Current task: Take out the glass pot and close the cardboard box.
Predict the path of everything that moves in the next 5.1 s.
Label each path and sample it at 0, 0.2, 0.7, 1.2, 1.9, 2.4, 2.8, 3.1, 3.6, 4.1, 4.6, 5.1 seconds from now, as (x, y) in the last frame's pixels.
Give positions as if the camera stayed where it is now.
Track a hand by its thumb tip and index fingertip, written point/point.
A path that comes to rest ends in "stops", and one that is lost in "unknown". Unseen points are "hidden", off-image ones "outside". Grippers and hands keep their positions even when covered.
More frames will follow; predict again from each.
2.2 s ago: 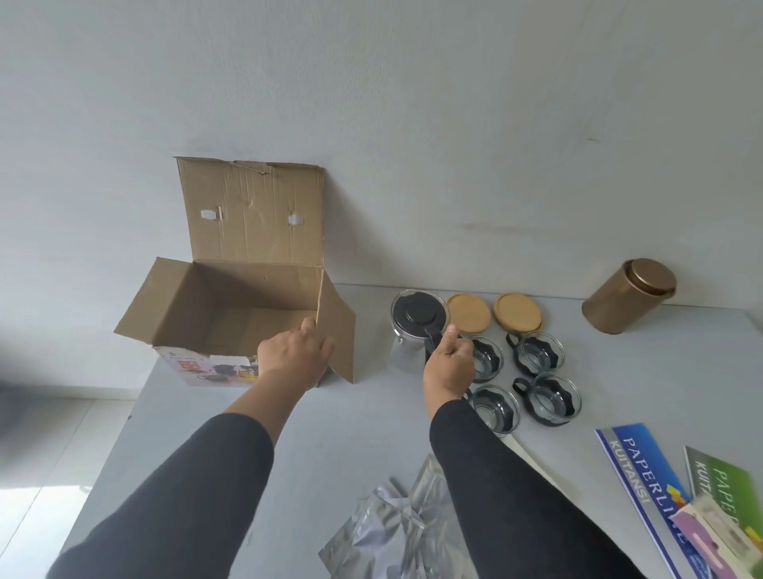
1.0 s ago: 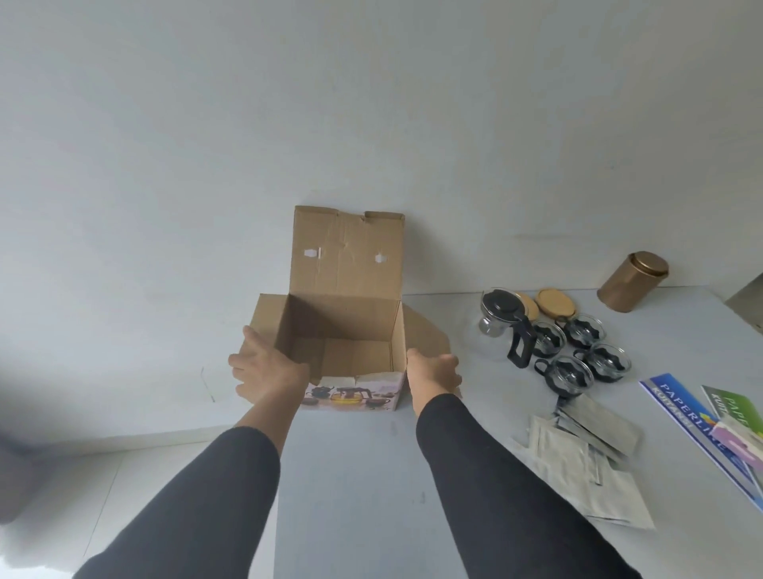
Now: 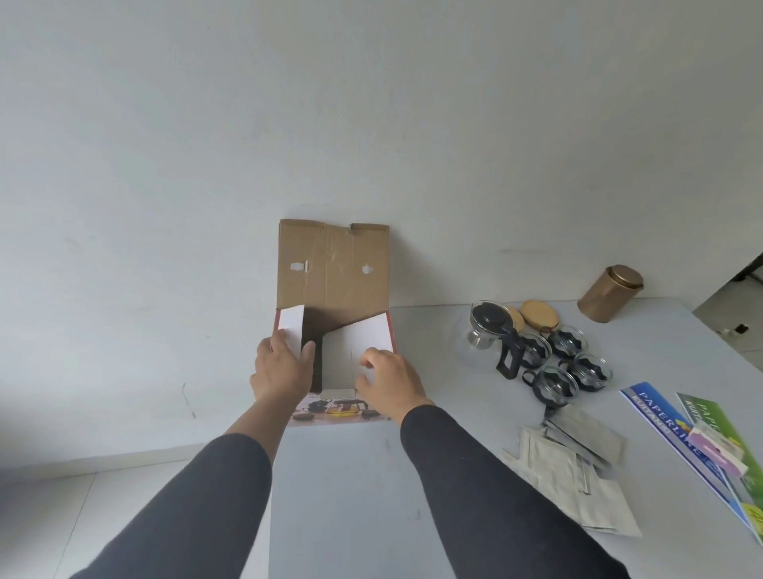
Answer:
left hand: (306, 339)/(282, 333) (307, 343)/(299, 325) (303, 346)/(300, 328) (311, 353)/(310, 346) (262, 379)/(286, 368) (285, 375)/(296, 383) (287, 384)/(288, 375) (283, 375)/(283, 379) (286, 369)/(288, 376) (307, 372)/(305, 345) stops
right hand: (361, 368)/(361, 358) (379, 330)/(382, 321) (380, 281)/(399, 276) (403, 369)/(392, 326) (380, 386)/(391, 359) (383, 386)/(394, 368) (380, 384)/(393, 369) (379, 382)/(392, 368) (378, 382)/(390, 368) (357, 391)/(369, 388) (362, 383)/(362, 393) (356, 403)/(363, 396)

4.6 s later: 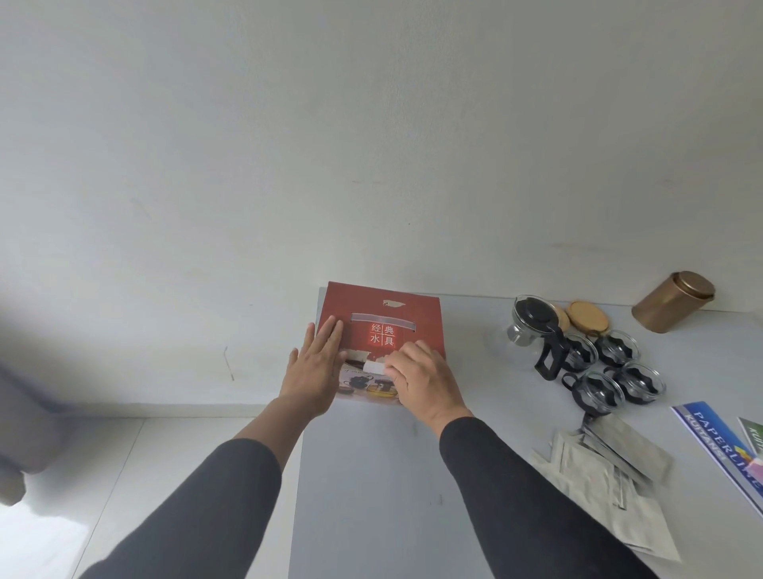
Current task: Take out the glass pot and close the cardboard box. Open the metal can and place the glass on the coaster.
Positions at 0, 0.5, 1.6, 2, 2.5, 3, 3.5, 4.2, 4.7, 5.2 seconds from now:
red cardboard box: (381, 338) (380, 339) (393, 318) (396, 298) stops
left hand: (342, 348)/(337, 319) (343, 349)/(338, 318) (367, 330)/(358, 292) (374, 308)/(365, 270) (384, 302)/(369, 271) (401, 317)/(383, 291) (465, 313)/(440, 287) (633, 319)/(610, 289) (691, 325)/(663, 295) (706, 319)/(664, 285)
right hand: (395, 363)/(394, 373) (386, 382)/(395, 376) (414, 333)/(434, 303) (420, 307)/(435, 277) (432, 315)/(452, 279) (463, 334)/(472, 319) (537, 332)/(533, 313) (700, 327)/(691, 315) (730, 296)/(721, 289) (689, 282)/(687, 275)

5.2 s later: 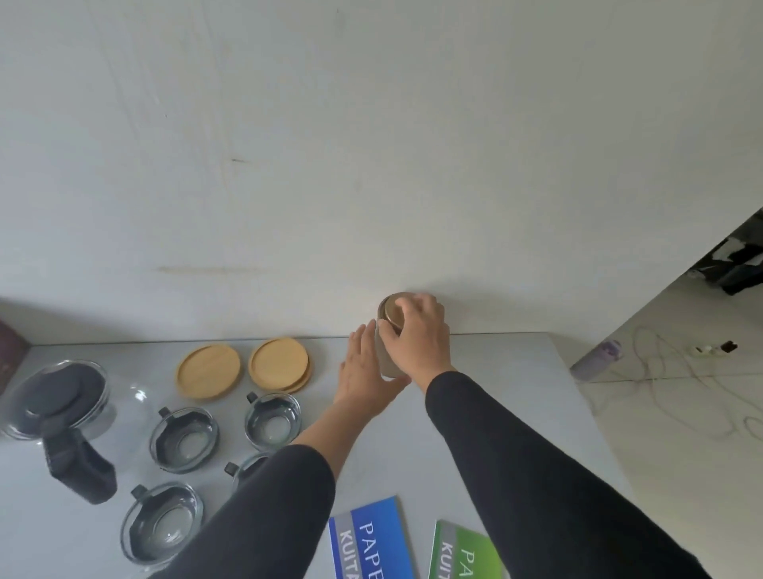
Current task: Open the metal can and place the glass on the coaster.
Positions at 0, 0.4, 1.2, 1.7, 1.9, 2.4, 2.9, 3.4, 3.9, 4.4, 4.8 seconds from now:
bronze can lid: (401, 309) (398, 311) (403, 317) (431, 341) (412, 410) (409, 423) (417, 431) stops
glass cup with black handle: (273, 420) (273, 420) (273, 420) (273, 420) (273, 420) (273, 420) (273, 420) (273, 420) (273, 420) (275, 412) (283, 403)
left hand: (412, 371)/(370, 318) (422, 339)/(385, 301) (427, 353)/(393, 311) (402, 371)/(371, 332) (364, 397)/(353, 370) (360, 437)/(362, 413) (261, 503)/(264, 486) (205, 574)/(182, 555) (217, 573)/(195, 556) (220, 578)/(196, 560) outside/(198, 560)
right hand: (383, 317)/(397, 303) (379, 318)/(402, 303) (384, 322)/(399, 302) (414, 338)/(436, 327) (395, 406)/(417, 393) (390, 437)/(421, 401) (388, 472)/(412, 442) (324, 465)/(345, 423) (246, 424)/(290, 378) (250, 436)/(282, 384) (256, 428)/(288, 381)

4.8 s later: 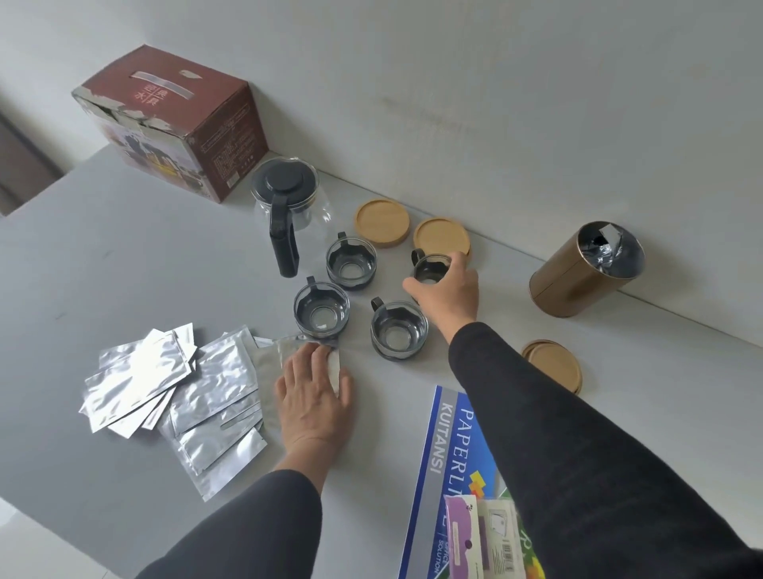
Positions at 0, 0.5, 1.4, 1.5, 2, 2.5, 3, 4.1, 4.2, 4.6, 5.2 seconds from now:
glass cup with black handle: (434, 273) (478, 327) (426, 397) (426, 397) (426, 397) (426, 397) (426, 397) (428, 383) (438, 352) (429, 318) (457, 232)
round wooden coaster: (442, 236) (442, 236) (442, 236) (442, 236) (440, 238) (435, 237) (417, 289) (430, 296) stops
left hand: (342, 372)/(330, 352) (340, 373)/(326, 351) (340, 373)/(326, 351) (340, 373)/(327, 351) (347, 371)/(332, 349) (345, 370)/(331, 350) (345, 371)/(331, 350) (344, 374)/(331, 351) (345, 373)/(332, 349) (364, 379)/(343, 339) (358, 373)/(339, 345)
right hand: (407, 280)/(446, 257) (448, 326)/(493, 307) (410, 375)/(437, 346) (436, 346)/(456, 328) (426, 258)/(455, 226) (421, 260)/(448, 223) (416, 320)/(411, 260) (398, 399)/(444, 344) (407, 368)/(452, 316) (406, 338)/(423, 287) (433, 242)/(470, 210)

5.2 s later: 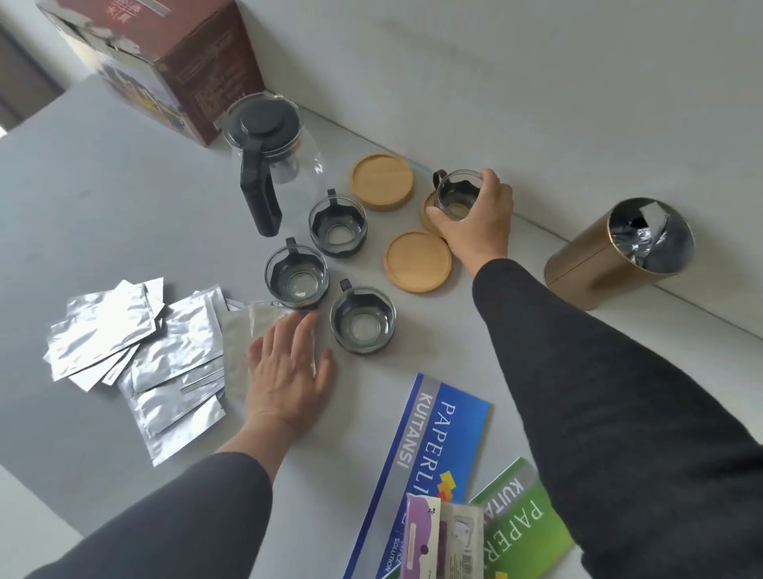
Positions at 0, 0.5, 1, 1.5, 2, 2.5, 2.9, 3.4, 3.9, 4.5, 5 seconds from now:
glass cup with black handle: (362, 319) (362, 319) (383, 285) (407, 263) (403, 271) (368, 267) stops
round wooden coaster: (381, 180) (381, 180) (381, 180) (381, 180) (381, 180) (381, 180) (381, 180) (372, 173) (375, 166) (369, 285) (365, 356)
left hand: (327, 350)/(312, 316) (322, 349)/(310, 317) (314, 348)/(308, 315) (314, 349)/(308, 318) (314, 349)/(308, 319) (257, 319)/(262, 299) (227, 264)/(224, 235) (243, 272)/(244, 248) (246, 271)/(246, 249) (242, 268)/(241, 247) (240, 267)/(241, 248)
right hand: (430, 207)/(480, 171) (335, 304)/(378, 238) (353, 296)/(396, 245) (384, 281)/(417, 227) (381, 292)/(415, 233) (338, 253)/(378, 206) (317, 188)/(364, 165) (337, 168)/(394, 152) (343, 169)/(401, 146) (317, 292)/(396, 269) (323, 351)/(389, 336)

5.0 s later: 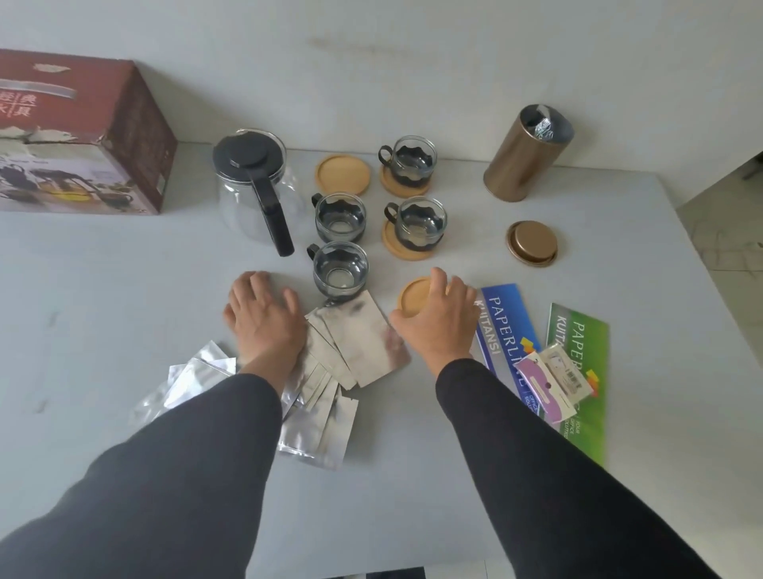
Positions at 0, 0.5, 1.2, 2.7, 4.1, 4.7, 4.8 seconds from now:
glass cup with black handle: (341, 270) (335, 267) (347, 147) (341, 156) stops
glass cup with black handle: (341, 218) (341, 218) (341, 218) (337, 217) (354, 305) stops
round wooden coaster: (421, 300) (430, 308) (430, 308) hidden (417, 299) (415, 264) (394, 241)
right hand: (396, 309)/(436, 270) (301, 291)/(347, 235) (327, 168)/(345, 118) (316, 243)/(344, 189) (402, 293)/(427, 259) (391, 279)/(423, 235) (374, 259)/(403, 212)

